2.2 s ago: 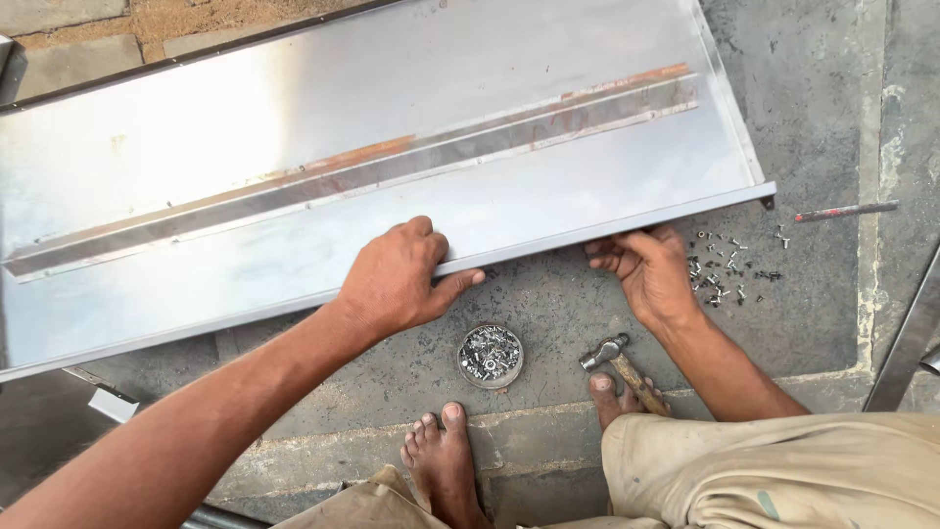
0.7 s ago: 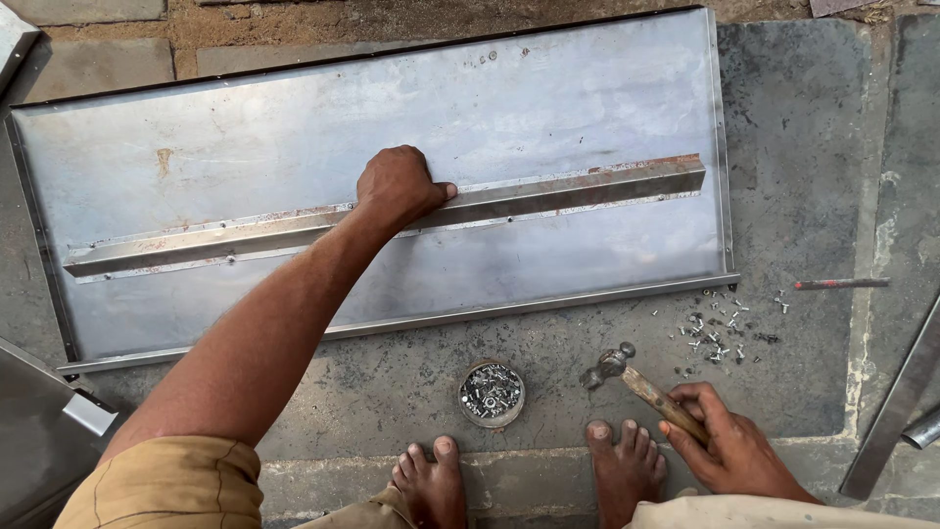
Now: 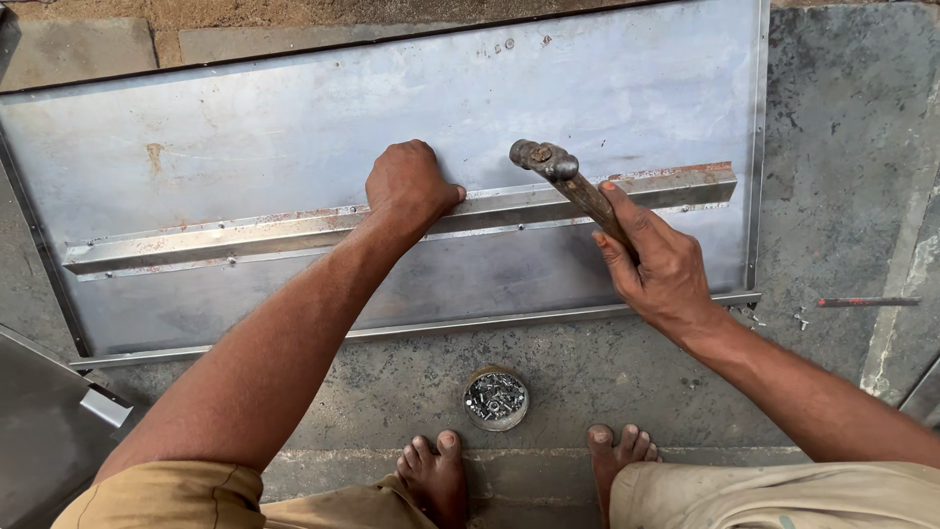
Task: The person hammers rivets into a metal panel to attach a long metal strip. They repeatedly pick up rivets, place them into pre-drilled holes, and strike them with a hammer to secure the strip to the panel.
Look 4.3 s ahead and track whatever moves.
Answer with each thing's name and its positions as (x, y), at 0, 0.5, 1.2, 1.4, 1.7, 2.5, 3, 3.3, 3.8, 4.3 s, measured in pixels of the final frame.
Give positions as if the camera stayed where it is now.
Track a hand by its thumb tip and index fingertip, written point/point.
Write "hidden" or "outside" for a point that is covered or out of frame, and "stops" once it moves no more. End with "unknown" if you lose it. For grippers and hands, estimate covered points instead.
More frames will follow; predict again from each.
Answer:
ball-peen hammer with wooden handle: (590, 203) (589, 199) (784, 190) (792, 194) (800, 194) (819, 202) (590, 211) (566, 216) (630, 200) (803, 225)
left hand: (460, 196)/(423, 179) (461, 200)/(425, 184) (457, 197)/(424, 188) (456, 198)/(424, 193) (455, 197)/(423, 193) (458, 199)/(422, 192) (460, 200)/(421, 182) (456, 202)/(424, 187) (458, 200)/(422, 187) (445, 184)/(451, 173)
right hand: (592, 241)/(597, 183) (605, 241)/(606, 185) (729, 215)/(758, 215) (741, 210)/(761, 200) (743, 207)/(769, 197) (748, 212)/(774, 225) (590, 241)/(614, 235) (580, 241)/(602, 239) (631, 227)/(655, 238) (739, 233)/(757, 251)

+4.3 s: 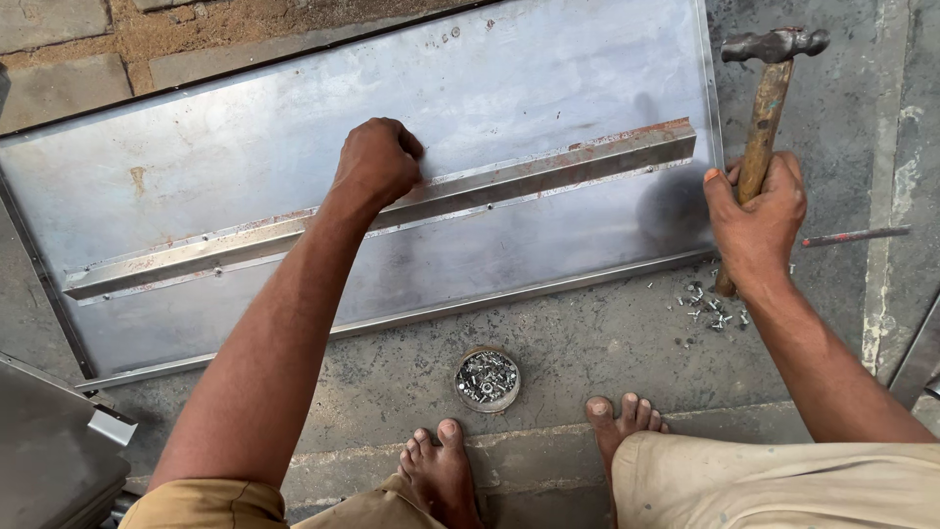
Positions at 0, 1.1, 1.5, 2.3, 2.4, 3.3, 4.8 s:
ball-peen hammer with wooden handle: (758, 147) (675, 247) (645, 259) (659, 270) (659, 271) hidden (635, 245)
left hand: (413, 168)/(419, 158) (450, 186)/(453, 174) (451, 191)/(469, 160) (454, 187)/(478, 151) (455, 186)/(477, 150) (446, 218)/(453, 174) (470, 160)/(467, 159)
right hand: (708, 176)/(728, 191) (673, 307)/(666, 292) (650, 314)/(643, 322) (645, 333)/(650, 310) (646, 333)/(650, 310) outside (640, 306)/(650, 330)

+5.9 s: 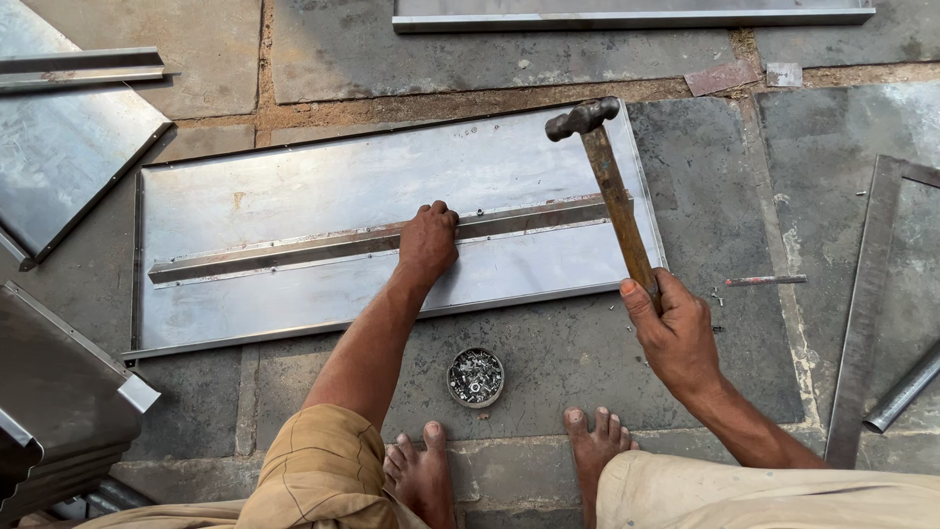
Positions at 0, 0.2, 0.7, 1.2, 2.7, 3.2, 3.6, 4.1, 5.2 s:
steel panel with a long central strip: (394, 228) (394, 228) (394, 228) (394, 228) (394, 228) (394, 228) (394, 228) (394, 228) (405, 189)
ball-peen hammer with wooden handle: (621, 213) (599, 222) (557, 238) (779, 212) (546, 246) (568, 402) (562, 425) stops
left hand: (456, 231)/(455, 223) (448, 244)/(453, 227) (452, 249)/(452, 223) (460, 260)/(459, 214) (461, 258)/(456, 213) (445, 212)/(440, 198) (435, 211)/(432, 204) (540, 242)/(536, 248) (565, 256)/(534, 250)
right hand: (631, 288)/(638, 309) (796, 215)/(767, 228) (568, 286)/(590, 305) (762, 231)/(742, 207) (559, 291)/(580, 302) (606, 469)/(618, 490) (657, 366)/(659, 360) (672, 318)/(672, 312) (639, 330)/(614, 307)

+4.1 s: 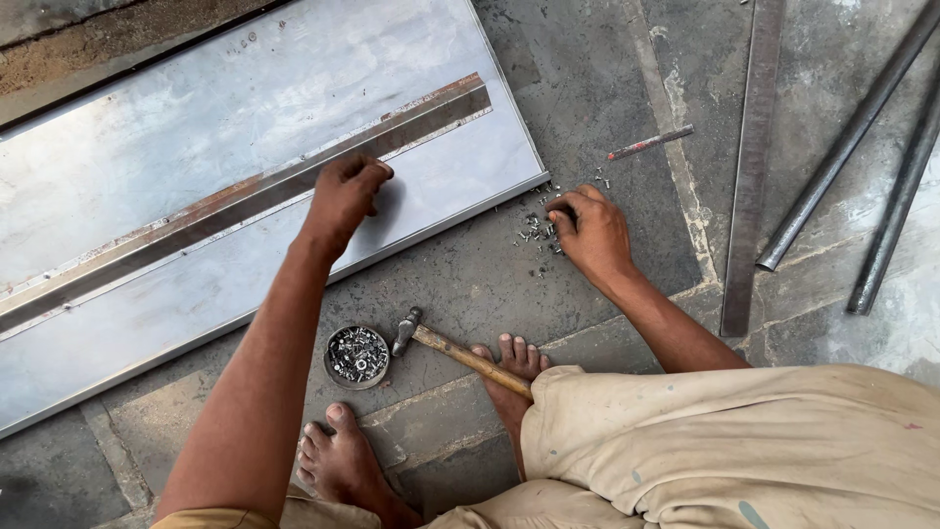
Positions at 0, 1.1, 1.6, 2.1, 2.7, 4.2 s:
steel panel with a long central strip: (184, 203) (184, 152) (182, 184) (186, 184) (230, 171) (238, 183)
ball-peen hammer with wooden handle: (470, 360) (470, 360) (470, 360) (470, 360) (470, 360) (549, 82)
left hand: (382, 172)/(383, 178) (416, 182)/(379, 183) (429, 221)/(399, 218) (435, 220)/(404, 217) (487, 204)/(455, 204) (427, 111)/(410, 109)
right hand: (555, 213)/(554, 206) (524, 236)/(491, 220) (467, 71)/(469, 68) (486, 133)/(493, 129) (537, 118)/(543, 118) (546, 119)/(560, 63)

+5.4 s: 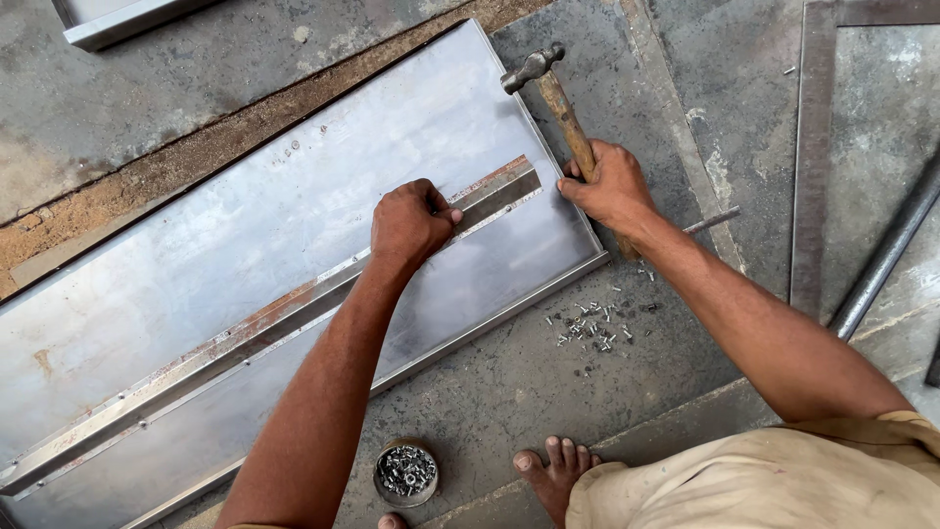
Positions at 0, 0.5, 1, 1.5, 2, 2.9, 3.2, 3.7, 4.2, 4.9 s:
ball-peen hammer with wooden handle: (576, 140) (581, 144) (588, 157) (557, 193) (570, 187) (562, 159) (566, 155) (574, 152) (586, 176) (569, 203)
right hand: (563, 186)/(576, 177) (557, 180)/(574, 172) (579, 187)/(601, 197) (566, 214)/(587, 211) (571, 215)/(595, 220) (552, 199)/(580, 190) (553, 193)/(568, 187) (555, 191)/(570, 186) (571, 199)/(597, 203) (562, 218)/(587, 221)

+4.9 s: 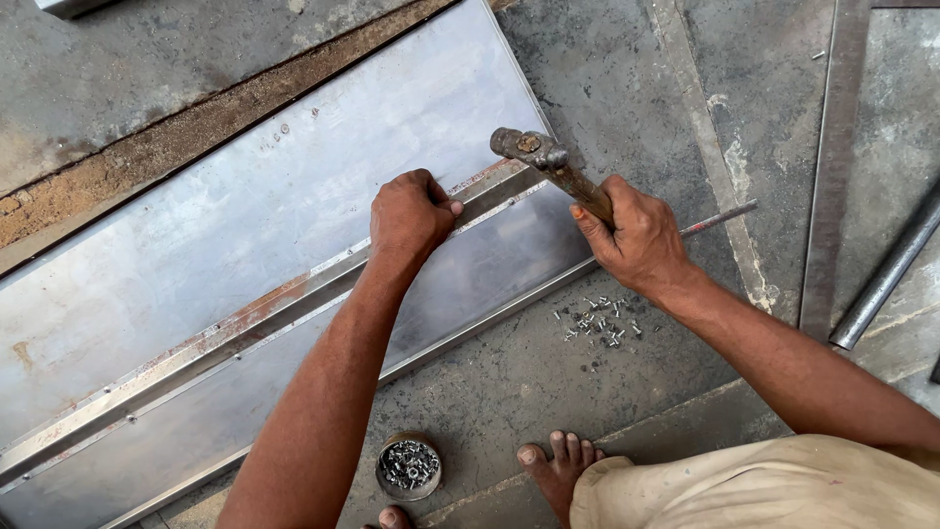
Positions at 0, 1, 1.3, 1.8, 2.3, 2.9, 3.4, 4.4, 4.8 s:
ball-peen hammer with wooden handle: (583, 191) (582, 153) (579, 150) (657, 186) (659, 253) outside (666, 189) (675, 144) (675, 144)
left hand: (461, 208)/(441, 208) (490, 157)/(491, 155) (504, 156)/(499, 151) (482, 161)/(492, 145) (482, 178)/(489, 149) (466, 217)/(464, 171) (468, 207)/(476, 171) (524, 252)/(515, 241) (549, 310)/(532, 295)
right hand: (575, 207)/(600, 210) (578, 185)/(606, 202) (577, 184)/(602, 201) (643, 239)/(638, 215) (655, 339)/(662, 313) (575, 347)/(594, 332) (657, 293)/(670, 308) (611, 194)/(625, 172) (578, 191)/(585, 185)

